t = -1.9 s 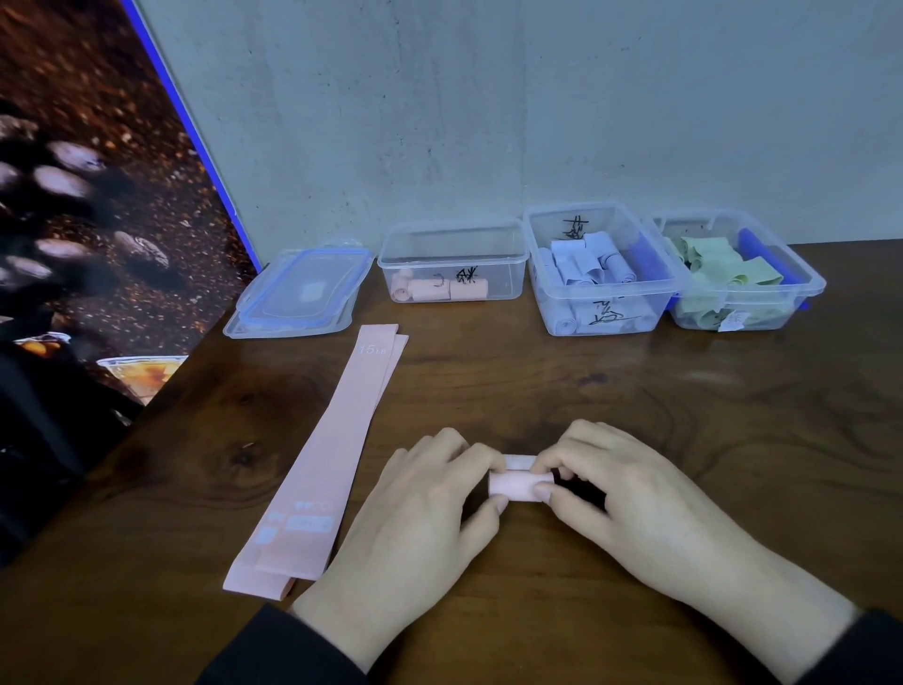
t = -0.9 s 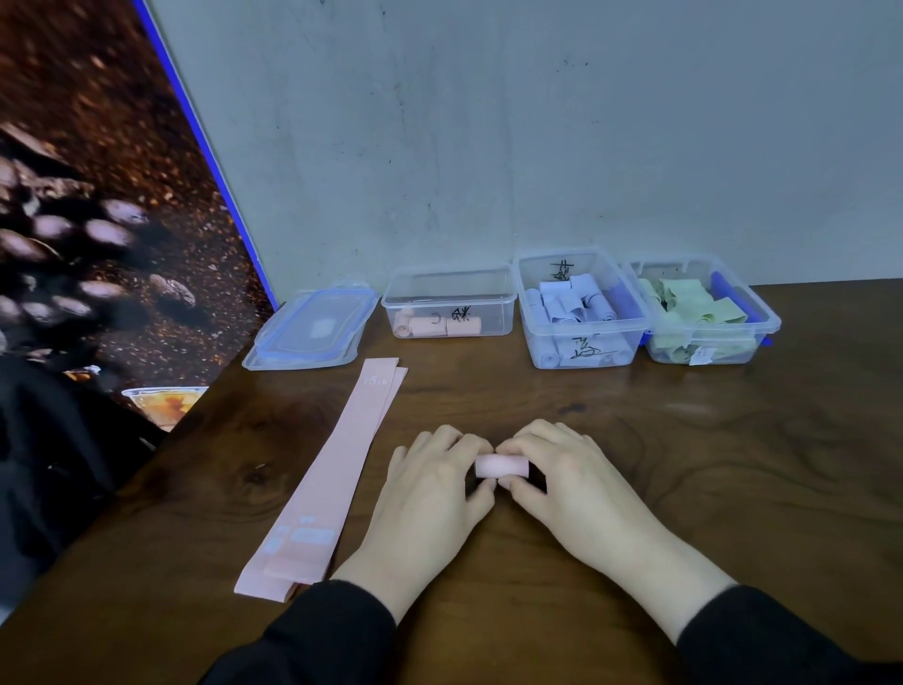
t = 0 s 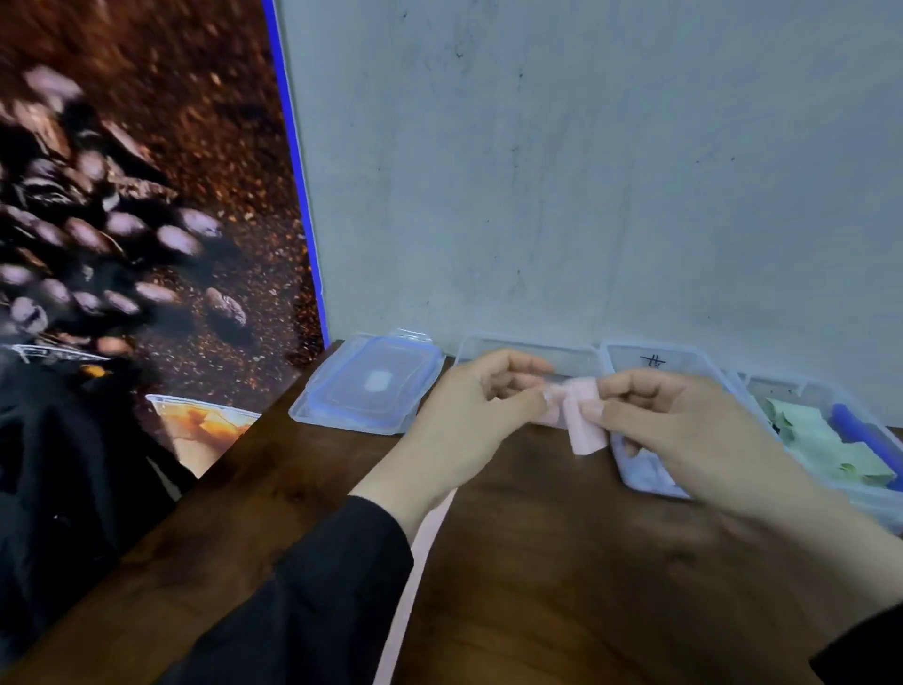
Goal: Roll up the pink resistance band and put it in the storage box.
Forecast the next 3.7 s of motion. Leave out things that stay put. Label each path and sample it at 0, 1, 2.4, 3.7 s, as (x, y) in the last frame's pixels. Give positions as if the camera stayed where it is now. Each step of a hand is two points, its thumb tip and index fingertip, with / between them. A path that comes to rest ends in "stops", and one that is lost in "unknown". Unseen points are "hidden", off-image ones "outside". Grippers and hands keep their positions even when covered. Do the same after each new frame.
pink resistance band: (581, 414) (494, 376) (499, 385) (499, 385)
pink resistance band: (419, 558) (419, 558) (419, 558) (615, 557)
left hand: (551, 389)/(551, 375) (464, 396)/(469, 372) (414, 343)/(425, 348) (578, 538)/(612, 547)
right hand: (590, 408)/(585, 412) (502, 381)/(500, 377) (465, 459)/(459, 434) (670, 334)/(665, 325)

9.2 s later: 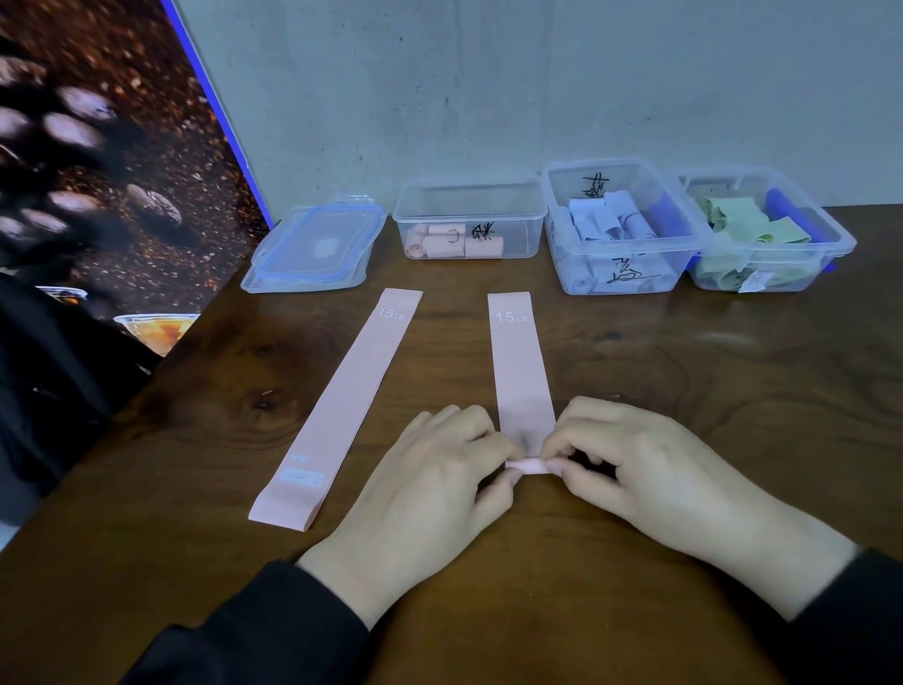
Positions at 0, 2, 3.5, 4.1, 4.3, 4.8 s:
pink resistance band: (522, 391) (528, 410) (533, 424) (535, 430) (534, 431) (532, 438)
left hand: (517, 465)/(520, 460) (521, 453)/(515, 429) (519, 448)/(520, 423) (526, 452)/(526, 413) (522, 446)/(524, 417) (522, 457)/(520, 427)
right hand: (550, 466)/(537, 468) (547, 456)/(534, 450) (547, 451)/(535, 435) (548, 451)/(534, 437) (547, 455)/(533, 428) (547, 459)/(540, 441)

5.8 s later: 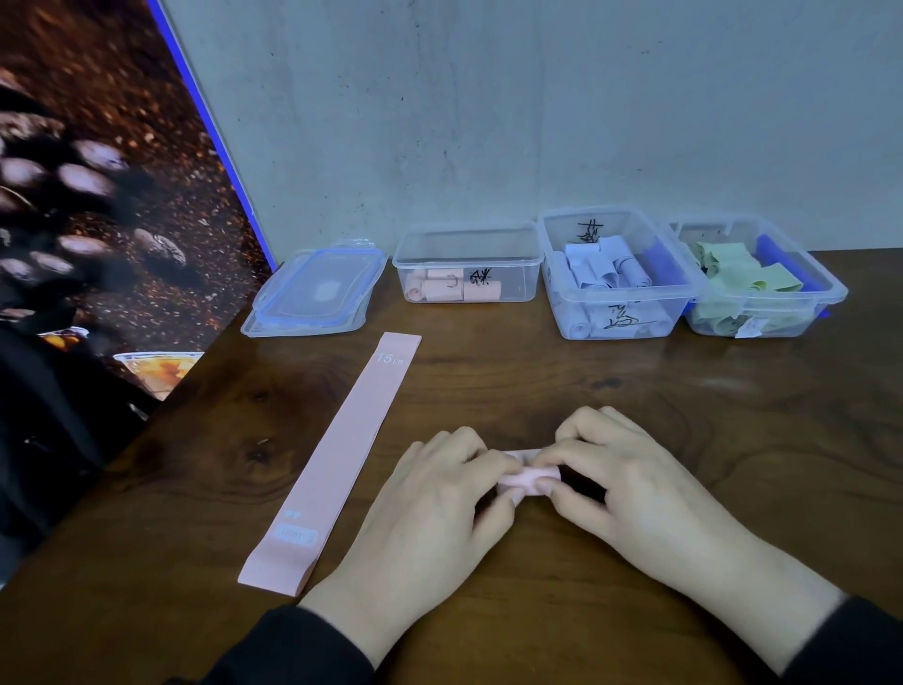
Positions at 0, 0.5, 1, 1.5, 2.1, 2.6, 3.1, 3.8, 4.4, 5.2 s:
pink resistance band: (529, 479) (527, 456) (532, 430) (546, 434) (528, 361) (448, 238) (431, 243) (421, 261) (430, 262) (430, 262)
left hand: (518, 488)/(524, 469) (516, 478)/(518, 443) (521, 439)/(520, 385) (536, 441)/(541, 380) (517, 333)/(529, 365) (427, 221)/(465, 250) (393, 273)/(398, 246) (399, 293)/(400, 264) (377, 262)/(389, 256) (367, 392)/(391, 361)
right hand: (543, 480)/(529, 471) (526, 473)/(516, 454) (541, 439)/(524, 402) (547, 451)/(538, 426) (553, 376)/(520, 326) (460, 245)/(459, 236) (440, 244)/(450, 243) (436, 252)/(443, 251) (420, 217)/(436, 227) (380, 389)/(375, 354)

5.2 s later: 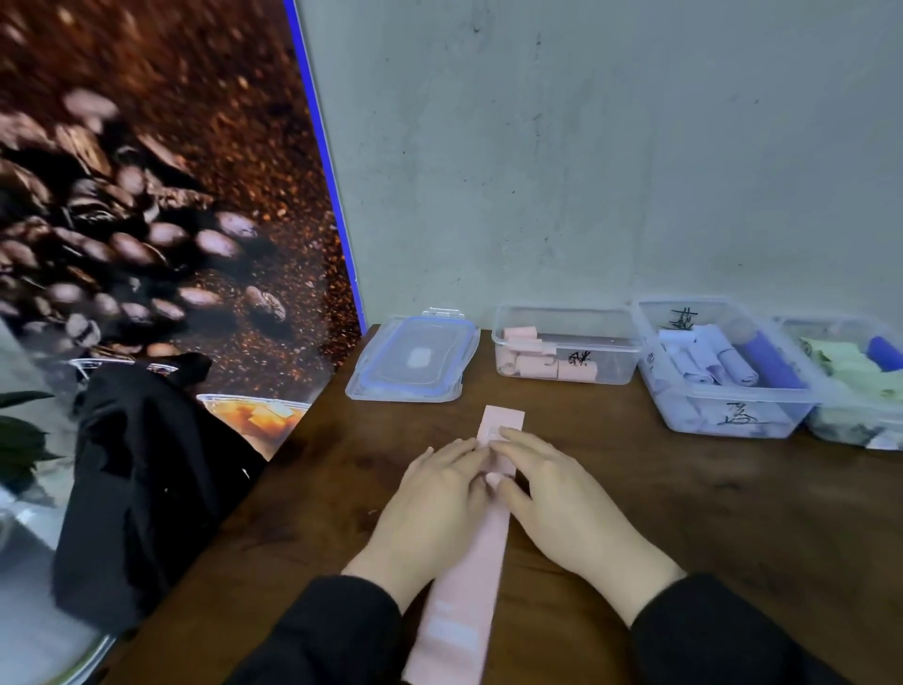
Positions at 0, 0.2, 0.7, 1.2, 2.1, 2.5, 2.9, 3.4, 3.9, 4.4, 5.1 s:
pink resistance band: (484, 537) (542, 551) (595, 545) (601, 553) (596, 544) (596, 540) (595, 536) (595, 530) (592, 521) (591, 515) (590, 508)
left hand: (478, 471)/(499, 439) (524, 465)/(538, 435) (569, 515)/(580, 505) outside outside (622, 678)/outside (616, 679)/(597, 672) (603, 639)/(600, 645) (610, 643)/(604, 627) (604, 619)/(597, 607) (595, 578)/(598, 570)
right hand: (494, 470)/(485, 431) (542, 461)/(530, 424) (620, 510)/(596, 481) outside outside (641, 684)/outside (645, 684)/(625, 671) (644, 660)/(623, 653) (639, 647)/(621, 630) (631, 628)/(611, 604) (624, 591)/(611, 580)

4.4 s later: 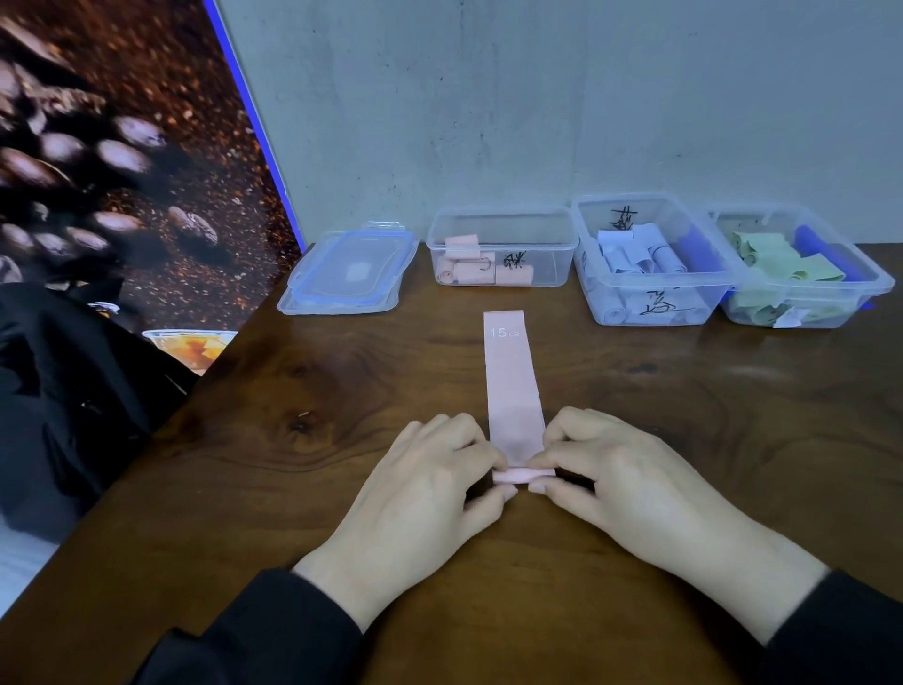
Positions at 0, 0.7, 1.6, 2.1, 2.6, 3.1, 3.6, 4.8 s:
pink resistance band: (514, 403) (512, 396) (512, 383) (513, 370) (514, 360) (516, 352) (513, 363) (514, 364)
left hand: (509, 481)/(505, 473) (504, 449)/(510, 444) (499, 420)/(505, 409) (496, 398)/(502, 386) (496, 374)/(500, 367) (501, 360)/(507, 350) (503, 366)/(505, 364) (503, 364)/(504, 359)
right hand: (532, 486)/(520, 471) (528, 457)/(521, 451) (526, 420)/(509, 407) (523, 395)/(510, 383) (522, 380)/(515, 365) (519, 373)/(518, 352) (519, 377)/(507, 356) (515, 374)/(511, 363)

